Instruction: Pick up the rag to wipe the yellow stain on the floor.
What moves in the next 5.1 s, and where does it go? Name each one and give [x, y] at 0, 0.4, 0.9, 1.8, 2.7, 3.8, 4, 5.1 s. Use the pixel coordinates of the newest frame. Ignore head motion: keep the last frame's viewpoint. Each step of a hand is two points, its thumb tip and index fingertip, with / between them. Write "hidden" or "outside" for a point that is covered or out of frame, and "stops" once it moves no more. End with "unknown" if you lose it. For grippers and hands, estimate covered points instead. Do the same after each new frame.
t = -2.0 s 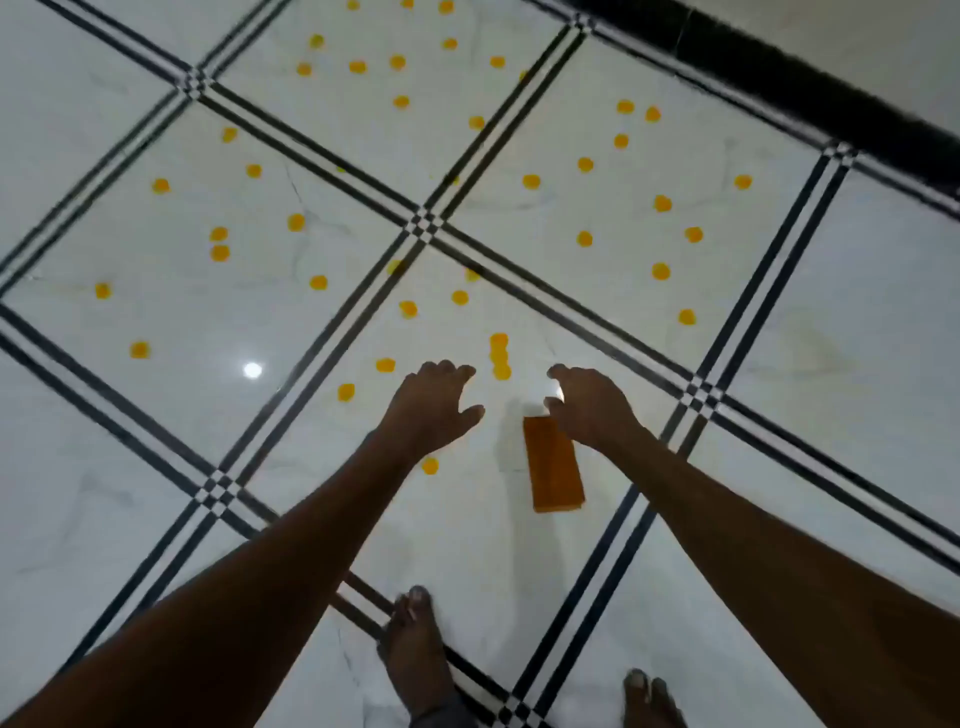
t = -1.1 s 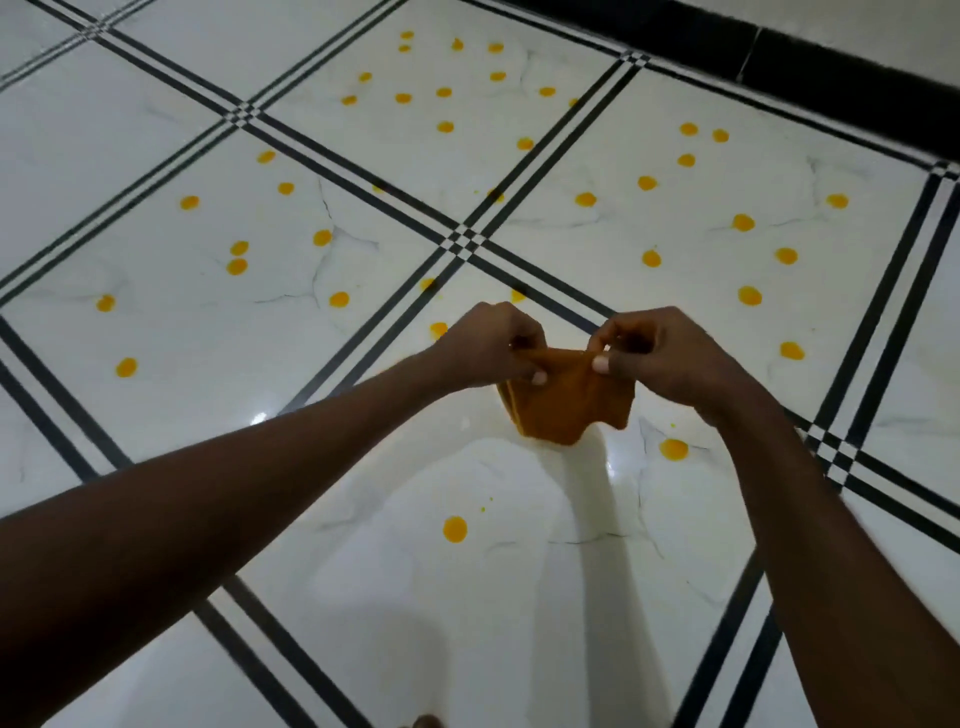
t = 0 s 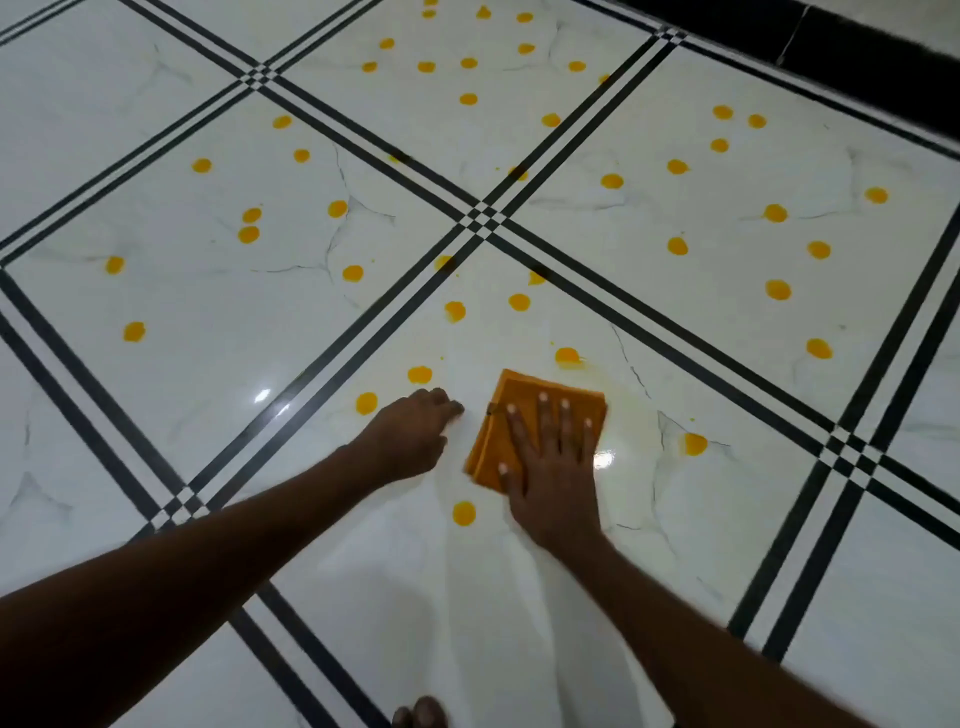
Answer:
orange rag: [535, 437] [547, 423] [563, 360] [682, 359] [657, 412] [526, 518] [512, 432] [419, 465]
left hand: [443, 436]/[457, 403] [452, 475]/[465, 403] [459, 456]/[469, 394] [521, 466]/[545, 381] [486, 479]/[517, 385] [351, 524]/[389, 443] [349, 537]/[377, 446] [326, 507]/[305, 401]
right hand: [506, 464]/[520, 408] [515, 448]/[532, 395] [538, 377]/[555, 333] [647, 373]/[679, 341] [612, 408]/[669, 373] [472, 530]/[506, 463] [469, 454]/[488, 394] [378, 491]/[395, 424]

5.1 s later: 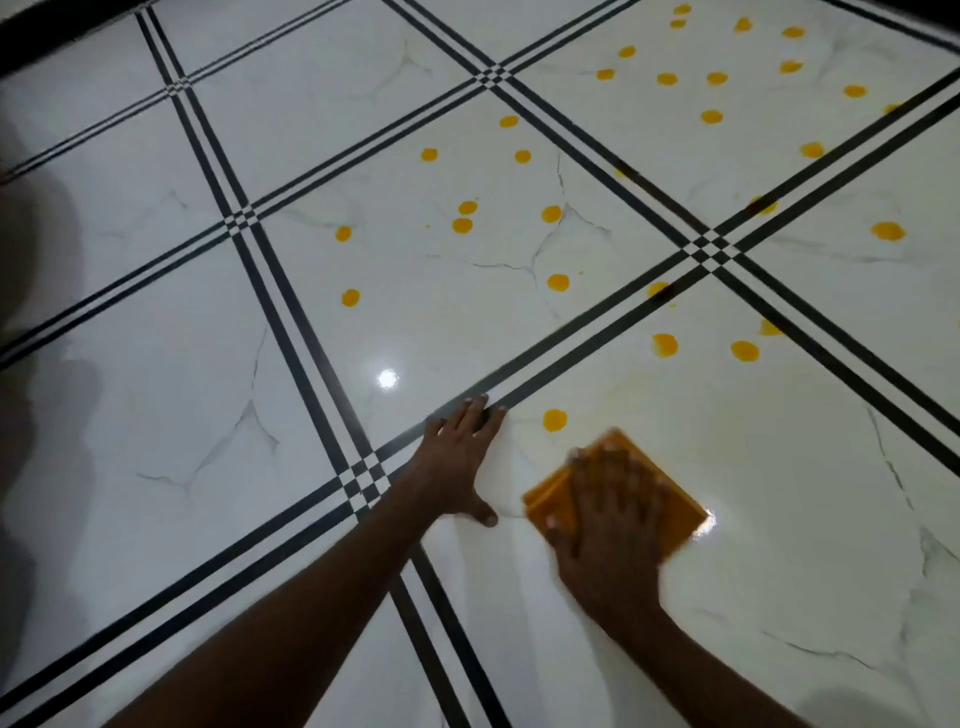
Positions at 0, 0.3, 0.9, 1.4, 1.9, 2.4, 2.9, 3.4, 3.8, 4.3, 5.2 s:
orange rag: [615, 506] [680, 418] [624, 400] [628, 384] [762, 338] [755, 317] [749, 358] [792, 366] [818, 380] outside [948, 462]
left hand: [498, 515]/[497, 402] [499, 515]/[491, 400] [539, 444]/[527, 334] [537, 443]/[528, 332] [634, 423]/[631, 309] [634, 426]/[635, 310] [667, 420]/[647, 306] [678, 423]/[673, 313] [685, 418]/[703, 304] [775, 434]/[840, 326] [772, 424]/[844, 322]
right hand: [558, 517]/[589, 452] [621, 408]/[662, 363] [573, 417]/[589, 359] [572, 403]/[597, 347] [719, 370]/[712, 306] [696, 331]/[716, 283] [694, 374]/[712, 317] [737, 382]/[762, 322] [759, 394]/[784, 336] [902, 441]/outside outside

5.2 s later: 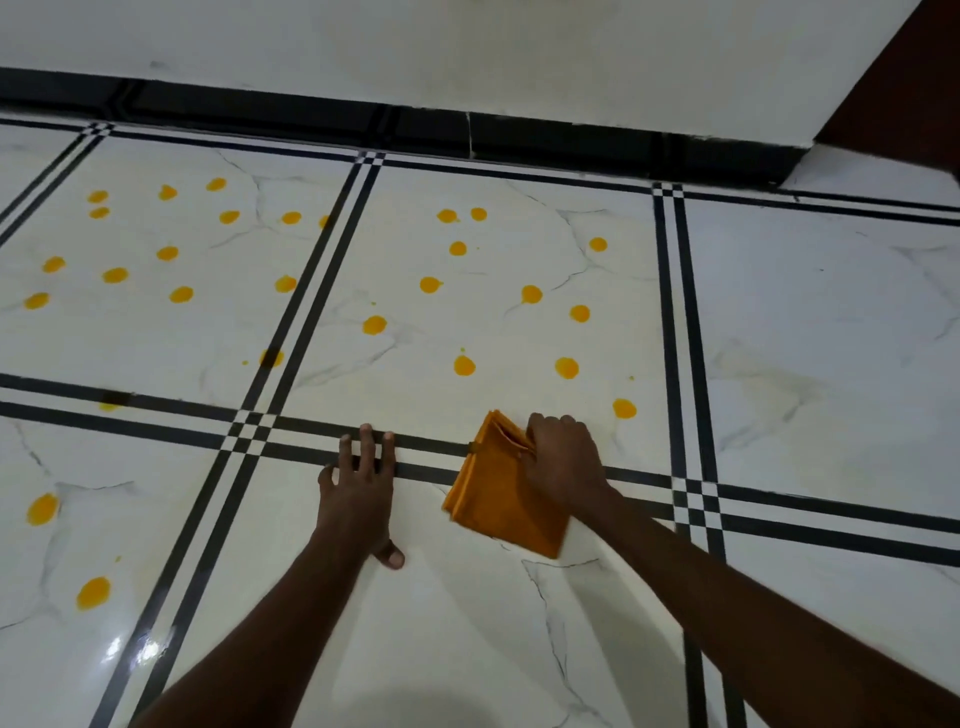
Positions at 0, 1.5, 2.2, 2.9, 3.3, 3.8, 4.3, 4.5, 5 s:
orange rag: [510, 486] [619, 410] [600, 318] [524, 323] [636, 292] [611, 295] [579, 289] [539, 265] [509, 329]
left hand: [398, 552]/[383, 430] [475, 493]/[444, 410] [448, 442]/[402, 363] [432, 446]/[390, 355] [452, 420]/[429, 327] [452, 416]/[430, 323] [453, 413]/[429, 321] [452, 414]/[429, 322] [412, 416]/[352, 342]
right hand: [522, 449]/[531, 442] [579, 412]/[614, 376] [565, 320]/[588, 303] [489, 338]/[507, 301] [595, 294]/[626, 278] [579, 296]/[608, 274] [549, 298]/[570, 270] [505, 270]/[530, 248] [477, 343]/[493, 305]

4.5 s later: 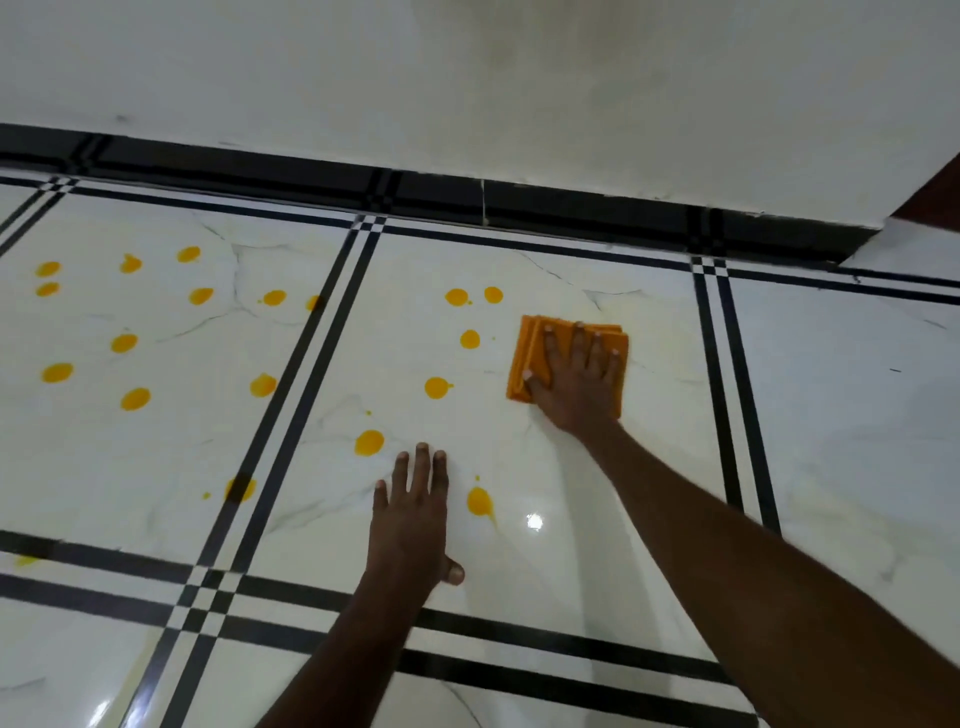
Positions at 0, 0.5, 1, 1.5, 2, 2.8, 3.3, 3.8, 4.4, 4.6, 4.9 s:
orange rag: [567, 365] [532, 446] [501, 415] [552, 405] [506, 380] [466, 301] [454, 303] [528, 312] [460, 351] [473, 428] [400, 397]
left hand: [463, 566]/[435, 446] [413, 579]/[340, 476] [380, 601]/[322, 483] [382, 554]/[315, 441] [380, 543]/[311, 436] [380, 540]/[309, 433] [380, 540]/[309, 433] [382, 542]/[311, 431] [386, 544]/[316, 431] [377, 547]/[309, 433] [378, 540]/[297, 453]
right hand: [527, 374]/[554, 339] [494, 467]/[512, 413] [460, 441]/[483, 395] [508, 418]/[537, 383] [465, 398]/[490, 355] [420, 306]/[448, 282] [412, 314]/[436, 284] [488, 314]/[518, 287] [424, 365]/[442, 326] [437, 458]/[445, 406] [360, 411]/[386, 368]

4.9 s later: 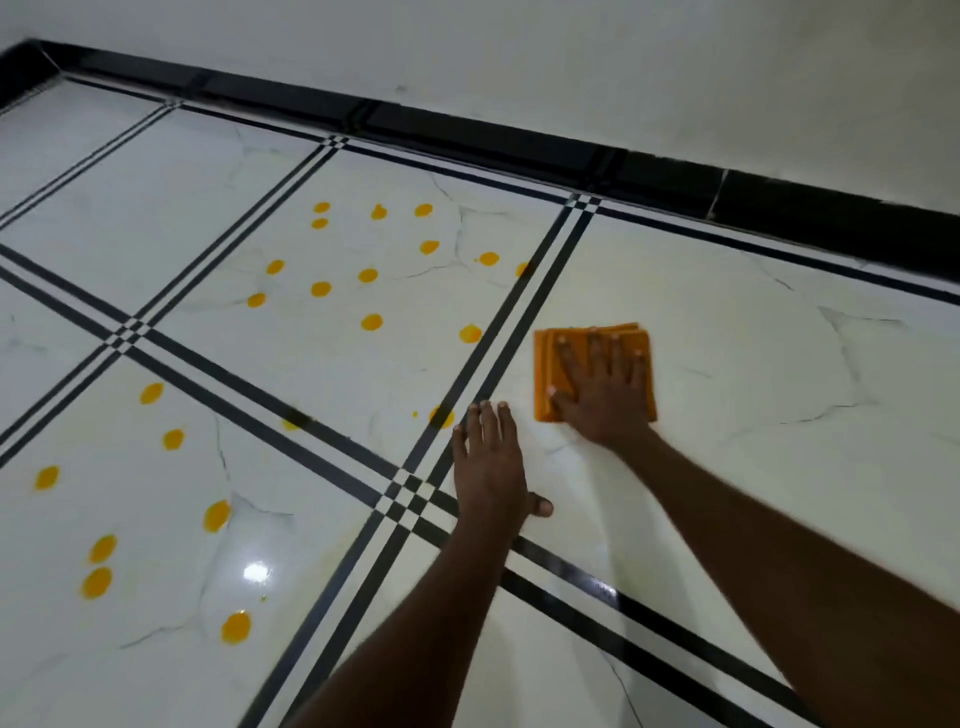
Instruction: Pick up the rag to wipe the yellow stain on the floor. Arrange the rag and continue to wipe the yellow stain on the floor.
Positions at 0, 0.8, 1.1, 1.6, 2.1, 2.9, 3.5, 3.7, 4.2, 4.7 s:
orange rag: [594, 374] [653, 383] [591, 473] [539, 457] [522, 454] [512, 461] [567, 500] [771, 503] [573, 467] [400, 362]
left hand: [555, 500]/[500, 400] [486, 562]/[425, 450] [485, 559]/[426, 450] [458, 572]/[396, 461] [437, 581]/[367, 474] [432, 587]/[377, 475] [475, 590]/[439, 472] [477, 589]/[439, 471] [399, 558]/[394, 516] [386, 351]/[357, 299]
right hand: [558, 378]/[583, 344] [609, 394]/[633, 359] [547, 497]/[555, 437] [500, 485]/[499, 428] [482, 477]/[483, 427] [475, 487]/[482, 428] [518, 534]/[527, 459] [708, 512]/[733, 456] [560, 493]/[553, 450] [371, 247]/[367, 303]

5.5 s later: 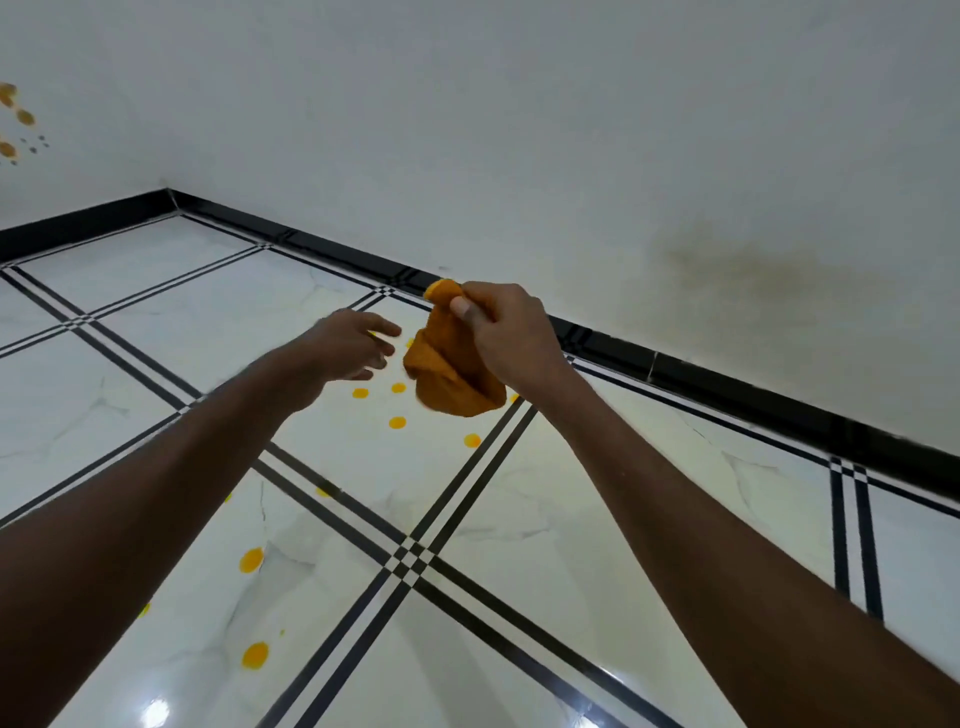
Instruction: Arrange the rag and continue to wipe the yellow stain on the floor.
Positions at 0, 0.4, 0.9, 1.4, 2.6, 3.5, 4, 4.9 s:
orange rag: [454, 357] [474, 356] [446, 405] [391, 384] [260, 627] [285, 582] [218, 654] [146, 642]
left hand: [384, 361]/[402, 336] [449, 319]/[466, 336] [435, 372]/[411, 351] [323, 337]/[345, 321] [154, 687]/[184, 662] outside/[116, 646] outside/[70, 679] outside/[25, 701]
right hand: [457, 296]/[441, 317] [509, 225]/[488, 231] [480, 360]/[490, 347] [432, 325]/[435, 309] [274, 641]/[277, 608] [254, 604]/[293, 543] [177, 710]/[181, 638] [86, 692]/[98, 624]

